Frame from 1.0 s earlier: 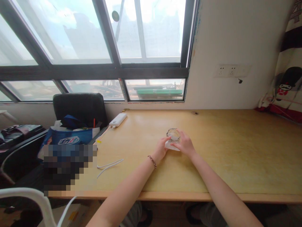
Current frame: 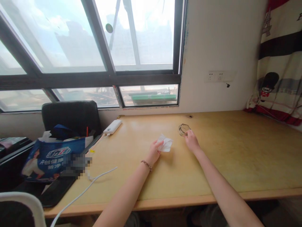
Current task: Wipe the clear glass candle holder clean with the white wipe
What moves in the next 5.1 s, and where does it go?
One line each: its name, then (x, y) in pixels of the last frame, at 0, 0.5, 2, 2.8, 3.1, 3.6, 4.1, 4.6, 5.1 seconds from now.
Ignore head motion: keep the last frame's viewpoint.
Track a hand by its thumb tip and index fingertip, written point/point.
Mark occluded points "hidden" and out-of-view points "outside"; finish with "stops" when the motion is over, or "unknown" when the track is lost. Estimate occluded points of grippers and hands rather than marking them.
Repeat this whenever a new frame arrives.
clear glass candle holder: (184, 130) (205, 125) (208, 126) stops
white wipe: (165, 144) (166, 144) (172, 144) (167, 147) (166, 146) (166, 142) (165, 141) (166, 142) (169, 145)
right hand: (185, 135)/(185, 134) (206, 128)/(207, 127) (177, 140)/(176, 139) (173, 144)/(173, 141) (172, 148)/(171, 143) (175, 142)/(174, 139) (176, 139)/(176, 139) (175, 141)/(175, 143) (174, 142)/(172, 142)

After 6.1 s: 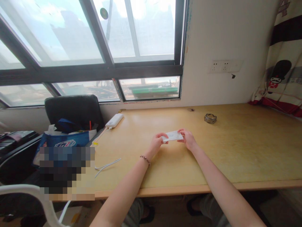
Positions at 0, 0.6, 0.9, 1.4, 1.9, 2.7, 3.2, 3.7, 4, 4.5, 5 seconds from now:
white wipe: (173, 136) (175, 136) (171, 142) (173, 145) (177, 140) (175, 147) (167, 134) (171, 138) (172, 138) (175, 137) (175, 133)
left hand: (165, 141)/(168, 138) (163, 136)/(166, 134) (169, 136)/(172, 139) (172, 141)/(173, 145) (172, 141)/(173, 144) (175, 148)/(178, 151) (170, 140)/(171, 137) (169, 145)/(175, 143) (170, 145)/(175, 144) (171, 143)/(175, 143) (169, 136)/(170, 137)
right hand: (181, 132)/(179, 132) (181, 130)/(181, 128) (176, 134)/(175, 130) (175, 136)/(174, 132) (182, 130)/(182, 128) (175, 133)/(175, 132) (179, 128)/(171, 131) (177, 130)/(168, 138) (179, 129)/(170, 134) (184, 127)/(178, 129) (182, 130)/(181, 127)

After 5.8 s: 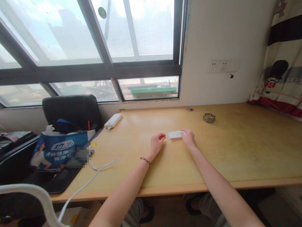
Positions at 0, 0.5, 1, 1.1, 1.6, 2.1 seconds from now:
white wipe: (176, 134) (175, 135) (175, 135) (175, 135) (179, 134) (198, 137)
left hand: (165, 137)/(167, 136) (172, 144)/(176, 142) (171, 143)/(175, 143) stops
right hand: (182, 133)/(180, 131) (176, 138)/(174, 138) (176, 138)/(173, 138) (176, 138)/(173, 138) (181, 137)/(176, 136) (195, 140)/(194, 141)

